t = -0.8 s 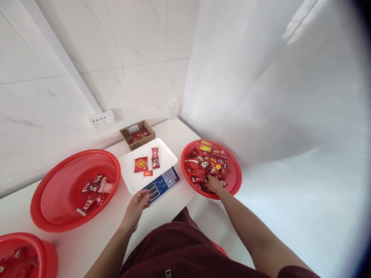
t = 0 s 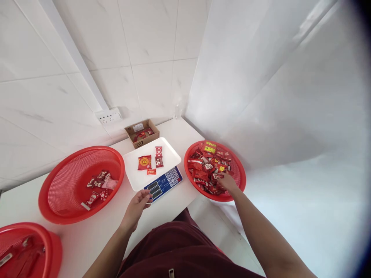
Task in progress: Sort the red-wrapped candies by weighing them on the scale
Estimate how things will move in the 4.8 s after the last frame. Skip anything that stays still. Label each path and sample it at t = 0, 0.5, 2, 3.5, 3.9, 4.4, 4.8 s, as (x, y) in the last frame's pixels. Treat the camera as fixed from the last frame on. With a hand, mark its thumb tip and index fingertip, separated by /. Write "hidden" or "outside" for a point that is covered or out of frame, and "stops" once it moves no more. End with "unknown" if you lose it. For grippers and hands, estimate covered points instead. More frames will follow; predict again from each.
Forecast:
small orange-red candy: hidden hidden (153, 202) (165, 211) (170, 197) hidden hidden
dark red candy with white characters: hidden hidden (162, 162) (173, 222) (178, 205) (203, 184) hidden
left hand: (151, 194)/(150, 192) (152, 195)/(152, 194) (155, 191)/(155, 194) (166, 207)/(165, 206) (160, 203)/(159, 201) (151, 202)/(152, 201) (114, 198)/(106, 189)
right hand: (217, 178)/(214, 176) (215, 180)/(213, 175) (159, 165)/(161, 160) (165, 210)/(168, 216) (171, 195)/(176, 201) (203, 177)/(203, 180) (206, 180)/(210, 175)

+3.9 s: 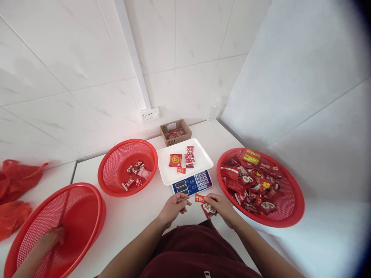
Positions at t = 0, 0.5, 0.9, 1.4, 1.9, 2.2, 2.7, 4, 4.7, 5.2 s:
red plastic mesh basket: (128, 168) (128, 168) (128, 168) (127, 174) (127, 200) (117, 225) (95, 237) (85, 230) stops
red plastic mesh basket: (55, 231) (55, 231) (55, 231) (51, 229) (50, 223) (79, 179) (109, 166) (127, 164) stops
square red candy with gold emblem: (175, 160) (175, 160) (175, 160) (175, 160) (175, 160) (175, 160) (175, 160) (174, 160) (164, 154) (141, 164)
dark red candy with white characters: (209, 209) (240, 195) hidden hidden hidden hidden hidden hidden hidden hidden
left hand: (190, 201)/(189, 199) (181, 198)/(181, 197) (149, 185)/(143, 175) (112, 192)/(92, 190) (102, 196)/(93, 193) (97, 197)/(98, 188) (101, 194)/(114, 183) (166, 165)/(170, 161) (165, 161)/(166, 153) (197, 159)/(189, 149)
right hand: (202, 197)/(205, 204) (241, 187)/(239, 190) (243, 192)/(248, 187) (240, 194)/(243, 189) (240, 194)/(243, 189) (240, 194)/(242, 190) stops

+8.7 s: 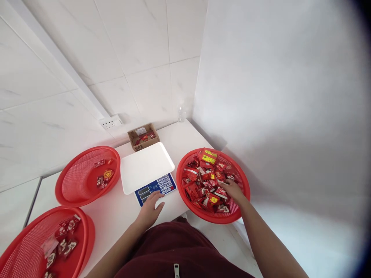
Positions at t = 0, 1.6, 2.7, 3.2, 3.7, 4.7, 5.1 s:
red candy with white lettering: hidden (160, 183) (151, 158) stops
red floral-print candy: hidden (158, 196) (141, 202) (142, 202) (151, 209) (131, 209) (133, 202)
small red and white candy: hidden hidden hidden hidden (152, 195) (145, 165) (145, 165)
long red candy with white stripe: hidden hidden hidden (233, 182) (165, 187) (139, 190) (156, 166)
red and yellow candy: hidden hidden hidden (225, 188) (160, 197) (138, 199) (151, 175)
left hand: (162, 202)/(165, 196) (155, 190)/(158, 190) (138, 199)/(141, 199) (141, 202)/(141, 201) (149, 198)/(151, 194) (130, 199)/(130, 200) (133, 202)/(133, 197)
right hand: (218, 181)/(221, 181) (156, 180)/(160, 180) unknown

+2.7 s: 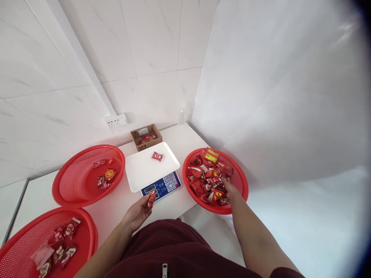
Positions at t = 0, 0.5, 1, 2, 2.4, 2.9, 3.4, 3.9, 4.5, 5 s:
red floral-print candy: (151, 198) (152, 199) (164, 203) (142, 207) (143, 200) (141, 183) (148, 169) stops
small red and white candy: hidden hidden (161, 192) (152, 163) stops
long red candy with white stripe: hidden (234, 178) (176, 183) (149, 187) (162, 165) stops
red and yellow candy: hidden (228, 183) (174, 191) (150, 196) (159, 173) stops
left hand: (150, 195)/(153, 195) (154, 197)/(152, 197) (164, 192)/(164, 189) (141, 196)/(141, 197) (143, 199)/(143, 194) (143, 179)/(142, 181) (140, 184)/(138, 183) (149, 210)/(147, 212) stops

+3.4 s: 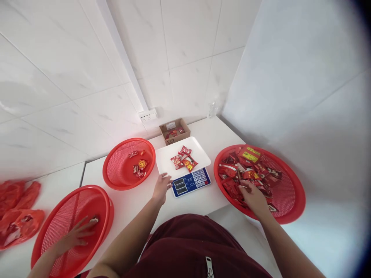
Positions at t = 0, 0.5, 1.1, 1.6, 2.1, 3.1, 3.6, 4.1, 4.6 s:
left hand: (172, 176)/(169, 175) (181, 201)/(178, 203) (182, 203)/(179, 203) (182, 202)/(179, 203) (184, 202)/(180, 203) (184, 202)/(181, 202) (148, 177)/(146, 173) (131, 183)/(120, 178) unknown
right hand: (238, 186)/(237, 183) (235, 193)/(235, 187) (246, 192)/(245, 187) (258, 187)/(261, 180) (272, 177)/(267, 174) unknown

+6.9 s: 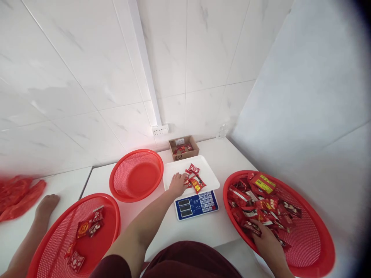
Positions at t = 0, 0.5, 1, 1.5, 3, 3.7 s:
red floral-print candy: (187, 181) (182, 180) (177, 178) hidden hidden hidden
left hand: (188, 186)/(187, 175) (166, 177)/(168, 167) (176, 183)/(179, 175) (154, 174)/(155, 164) (199, 177)/(199, 170) (154, 170)/(152, 169)

